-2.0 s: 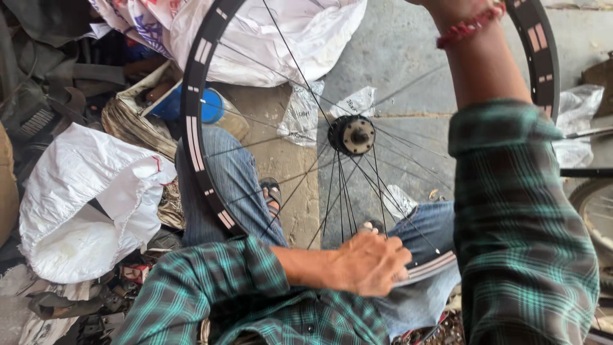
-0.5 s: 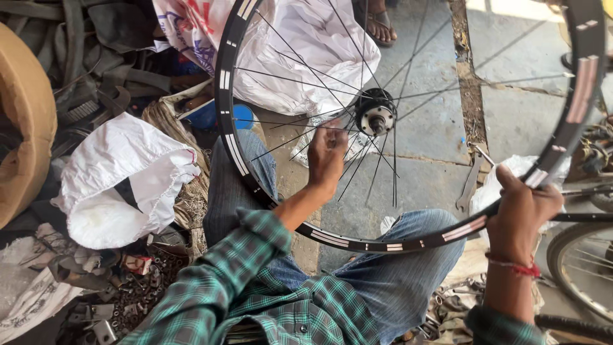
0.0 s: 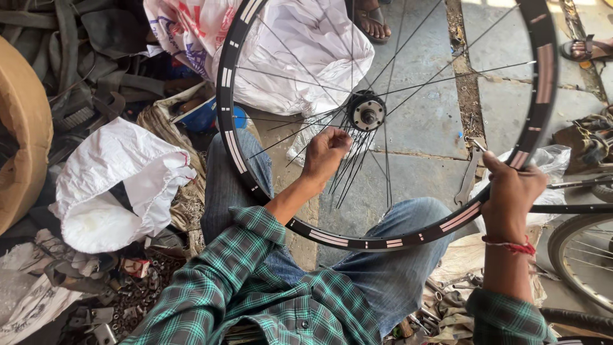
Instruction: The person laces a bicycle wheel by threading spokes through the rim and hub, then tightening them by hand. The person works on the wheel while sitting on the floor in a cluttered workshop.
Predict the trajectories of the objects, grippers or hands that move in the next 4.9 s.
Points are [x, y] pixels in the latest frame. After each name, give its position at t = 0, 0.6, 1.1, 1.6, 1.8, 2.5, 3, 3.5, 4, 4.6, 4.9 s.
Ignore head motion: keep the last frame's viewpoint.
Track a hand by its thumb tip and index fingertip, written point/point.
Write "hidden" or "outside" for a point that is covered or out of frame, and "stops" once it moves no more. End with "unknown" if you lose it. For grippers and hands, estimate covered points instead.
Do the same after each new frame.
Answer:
black bicycle wheel with hub and spokes: [368, 112] [359, 116] [361, 116] [360, 117] [361, 117] [362, 117] [363, 115] [364, 120] [352, 128] [354, 126] [351, 132]
left hand: [350, 141]/[350, 140] [355, 147]/[354, 148] [356, 139]/[357, 141] [342, 138]/[341, 141] [332, 144]/[332, 134] [341, 154]/[338, 146] [359, 162]/[355, 160] [348, 176]/[344, 169] [354, 188]/[349, 181] [352, 190]/[348, 180] [353, 195]/[355, 184]
right hand: [487, 155]/[498, 165] [470, 153]/[480, 156] [471, 154]/[481, 156] [471, 154]/[481, 157] [472, 154]/[483, 158] [475, 155]/[485, 157] [476, 155]/[485, 156] [488, 148]/[493, 158] [483, 121]/[487, 121] [469, 128]/[473, 129] [478, 147]/[481, 149]

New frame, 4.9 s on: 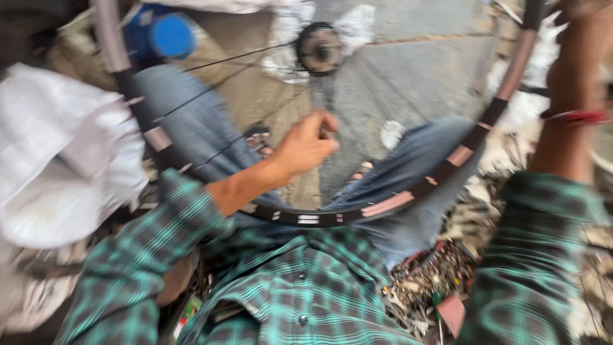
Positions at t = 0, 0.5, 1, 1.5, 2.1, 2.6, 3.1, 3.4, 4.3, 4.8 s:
black bicycle wheel with hub and spokes: [320, 50] [316, 49] [323, 49] [325, 56] [306, 51] [318, 63] [317, 60] [321, 56] stops
loose thin black spoke: hidden hidden hidden hidden hidden [385, 150] [416, 144] [421, 162] [412, 169] [413, 172]
small silver spoke nipple: hidden hidden hidden hidden hidden [358, 144] [344, 143] [345, 144] [347, 150] [347, 149]
left hand: [333, 143]/[334, 127] [337, 140]/[337, 120] [343, 135]/[340, 119] [348, 139]/[337, 118] [337, 148]/[337, 143] [342, 133]/[352, 146] [344, 143]/[344, 149] [345, 147]/[348, 149] [348, 152]/[349, 154] [344, 148]/[344, 158]
right hand: [502, 33]/[506, 34] [459, 147]/[461, 146] [444, 145]/[443, 142] [442, 135]/[441, 135] [488, 138]/[499, 136] [373, 144]/[388, 108] [398, 142]/[410, 136] [411, 159]/[428, 163] [398, 161]/[415, 164] [399, 167]/[408, 172]

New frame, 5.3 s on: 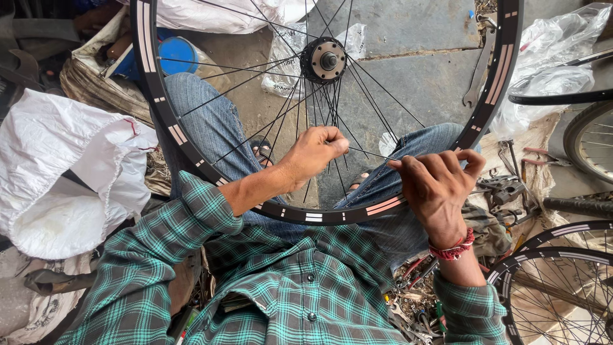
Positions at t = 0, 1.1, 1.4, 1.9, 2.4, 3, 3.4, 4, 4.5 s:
loose thin black spoke: [406, 162] hidden hidden hidden [392, 255] [386, 243] [395, 242] [396, 240] [399, 238]
small silver spoke nipple: [348, 146] hidden hidden hidden [381, 212] hidden hidden hidden hidden
left hand: [347, 143]/[345, 154] [340, 155]/[340, 141] [345, 148]/[342, 141] [353, 139]/[344, 135] [354, 140]/[347, 135] [356, 141]/[349, 137] [356, 142]/[348, 137] [356, 142]/[349, 139] [350, 147]/[352, 132]
right hand: [393, 159]/[404, 159] [498, 66]/[510, 76] [514, 43]/[510, 46] [502, 86]/[502, 95] [390, 247]/[393, 245] [384, 236]/[388, 230] [392, 233]/[395, 228] [394, 232]/[397, 227] [399, 231]/[400, 227]

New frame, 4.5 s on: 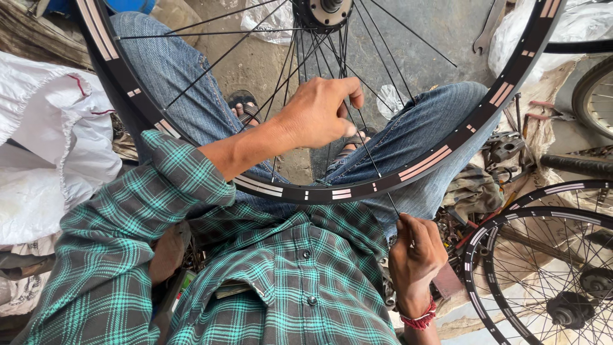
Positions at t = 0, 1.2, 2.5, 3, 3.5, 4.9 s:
black bicycle wheel with hub and spokes: [326, 7] outside [322, 2] [328, 5] [324, 2] outside
loose thin black spoke: [402, 228] [401, 233] [403, 234] [388, 152] [362, 12] outside
left hand: [351, 124]/[354, 104] [365, 176]/[375, 174] [365, 176]/[374, 175] [368, 180]/[376, 179] [360, 185]/[371, 180] [372, 180]/[400, 176]
right hand: [403, 219]/[405, 216] [396, 231]/[401, 226] [391, 240]/[400, 231] [426, 144]/[447, 120] [313, 14]/outside [316, 10]/outside

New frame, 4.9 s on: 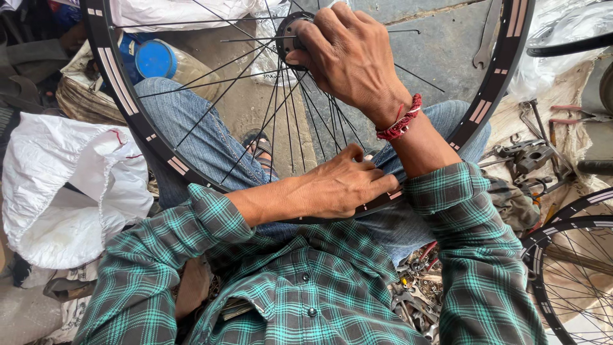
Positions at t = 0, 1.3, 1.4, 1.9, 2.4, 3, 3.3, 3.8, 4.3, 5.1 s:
left hand: [367, 193]/[393, 187] [356, 195]/[393, 190] [359, 193]/[392, 190] [364, 191]/[389, 189] [362, 192]/[389, 185] [360, 190]/[391, 181] [364, 191]/[390, 182] [363, 185]/[387, 172] [361, 184]/[387, 172] [367, 196]/[393, 183]
right hand: [290, 54]/[302, 31] [298, 54]/[305, 35] [297, 51]/[305, 32] stops

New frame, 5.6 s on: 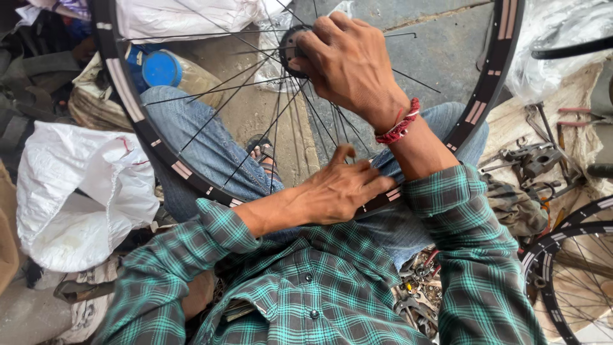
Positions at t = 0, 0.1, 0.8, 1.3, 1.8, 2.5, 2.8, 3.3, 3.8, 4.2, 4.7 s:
black bicycle wheel with hub and spokes: [302, 52] [305, 55] [317, 53] [283, 55] [291, 57] [291, 60] [296, 55] [292, 64] stops
loose thin black spoke: [324, 43] [350, 35] [565, 35] hidden hidden hidden [592, 168] [384, 164] [397, 185] stops
left hand: [360, 194]/[388, 184] [352, 192]/[366, 185] [331, 184]/[319, 181] [322, 189]/[324, 186] [331, 192]/[339, 184] [331, 185]/[339, 181] [331, 187]/[337, 183] [337, 163]/[346, 167] [336, 154]/[339, 166] stops
right hand: [294, 62]/[303, 41] [303, 56]/[319, 29] outside [486, 123]/[487, 121] [440, 126]/[442, 126] [471, 135]/[475, 129] [534, 166]/[541, 160] [349, 177]/[324, 163] [390, 164]/[404, 173] [382, 172]/[398, 180] [380, 175]/[395, 183]

